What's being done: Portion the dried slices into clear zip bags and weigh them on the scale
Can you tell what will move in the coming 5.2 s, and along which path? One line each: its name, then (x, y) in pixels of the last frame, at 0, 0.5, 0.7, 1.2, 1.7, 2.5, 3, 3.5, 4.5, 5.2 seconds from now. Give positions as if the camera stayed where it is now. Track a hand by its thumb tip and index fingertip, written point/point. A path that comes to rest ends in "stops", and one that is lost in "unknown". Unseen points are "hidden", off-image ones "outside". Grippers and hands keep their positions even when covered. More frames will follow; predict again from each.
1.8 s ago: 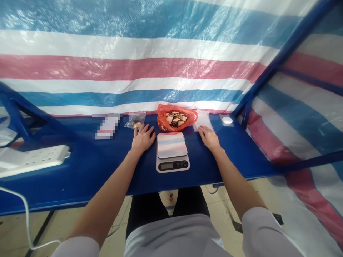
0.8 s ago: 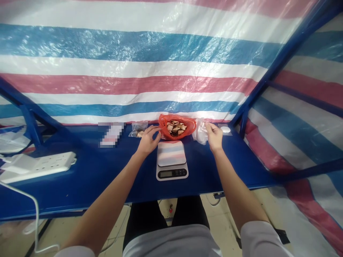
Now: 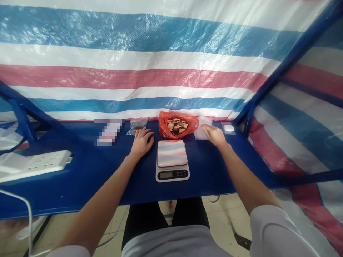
clear zip bag: hidden hidden hidden hidden hidden (207, 120) (195, 128) (180, 128) (161, 131) (166, 133)
left hand: (152, 137)/(154, 134) (153, 138)/(155, 135) (153, 139)/(155, 135) (153, 139)/(154, 133) (154, 139)/(155, 134) (151, 133)/(153, 130) (177, 125)/(177, 124) (173, 122)/(168, 121) (159, 126)/(159, 120) (165, 125)/(165, 127)
right hand: (202, 128)/(199, 127) (196, 136)/(192, 135) (198, 134)/(195, 132) (197, 135)/(196, 129) (195, 132)/(192, 129) (212, 117)/(209, 118) (201, 121)/(197, 121) (188, 128)/(185, 129) (164, 130)/(165, 130) (169, 130)/(168, 129)

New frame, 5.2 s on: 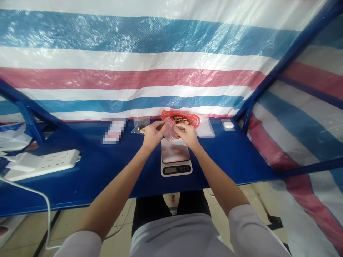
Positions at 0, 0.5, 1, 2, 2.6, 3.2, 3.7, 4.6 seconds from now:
clear zip bag: (170, 131) (169, 135) (170, 139) (173, 136) (170, 137) (162, 129) (158, 131) (163, 133)
left hand: (169, 124)/(169, 125) (170, 123)/(167, 128) (175, 127)/(172, 128) (170, 131)/(169, 133) (165, 132)/(164, 135) (165, 132)/(162, 126) (161, 123)/(159, 126) (158, 125)/(156, 128)
right hand: (173, 127)/(171, 127) (170, 132)/(168, 132) (171, 131)/(171, 130) (174, 128)/(171, 127) (176, 126)/(169, 125) (165, 123)/(172, 129) (165, 121)/(167, 127) (169, 125)/(169, 129)

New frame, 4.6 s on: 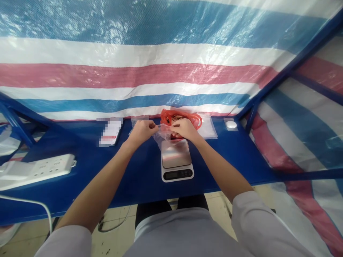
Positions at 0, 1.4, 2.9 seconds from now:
left hand: (158, 127)/(156, 131) (159, 141)/(163, 123) (168, 136)/(162, 122)
right hand: (170, 128)/(169, 131) (163, 133)/(165, 136) (182, 123)/(179, 123)

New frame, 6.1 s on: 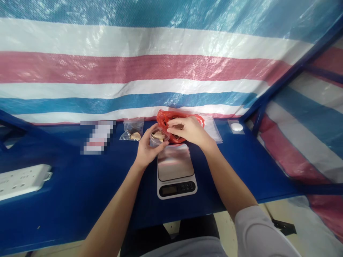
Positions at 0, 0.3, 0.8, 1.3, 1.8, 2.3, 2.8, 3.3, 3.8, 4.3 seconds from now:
left hand: (168, 143)/(158, 124) (170, 146)/(160, 124) (167, 148)/(159, 120) (165, 145)/(158, 118) (164, 139)/(159, 120) (164, 137)/(158, 119) (165, 139)/(158, 120) (167, 141)/(160, 121) (170, 144)/(163, 122) (167, 142)/(158, 120)
right hand: (168, 131)/(164, 129) (169, 134)/(170, 140) (162, 129)/(163, 132) (164, 128)/(165, 133) (167, 125)/(168, 130) (185, 132)/(182, 133) (183, 131)/(180, 131) (178, 128)/(174, 126) unknown

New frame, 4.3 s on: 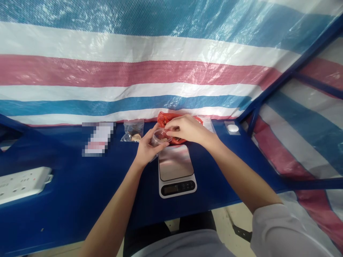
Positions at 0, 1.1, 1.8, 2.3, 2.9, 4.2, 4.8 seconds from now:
clear zip bag: (160, 138) (171, 146) (178, 153) stops
left hand: (168, 144)/(159, 122) (177, 151)/(175, 131) (173, 162)/(171, 144) (158, 153)/(157, 141) (155, 157)/(155, 144) (156, 156)/(155, 144) (156, 152)/(156, 141)
right hand: (167, 133)/(166, 134) (175, 145)/(173, 145) (194, 155)/(192, 151) (203, 148)/(201, 146) (198, 152)/(195, 145) (198, 152)/(195, 144) (202, 149)/(197, 143)

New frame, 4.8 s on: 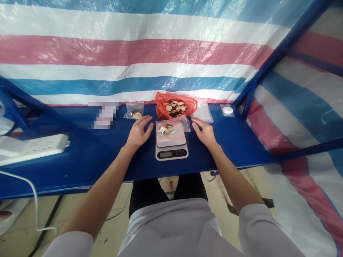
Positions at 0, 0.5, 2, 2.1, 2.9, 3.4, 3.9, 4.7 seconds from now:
left hand: (152, 124)/(153, 117) (166, 129)/(168, 121) (166, 106)/(165, 109) (166, 106)/(165, 109) (163, 109)/(161, 112) (163, 110)/(161, 113) stops
right hand: (193, 123)/(190, 120) (184, 125)/(185, 121) (176, 104)/(177, 103) (176, 105)/(176, 104) (177, 108)/(176, 110) (178, 108)/(177, 111) (176, 108)/(176, 113) (176, 109)/(175, 115)

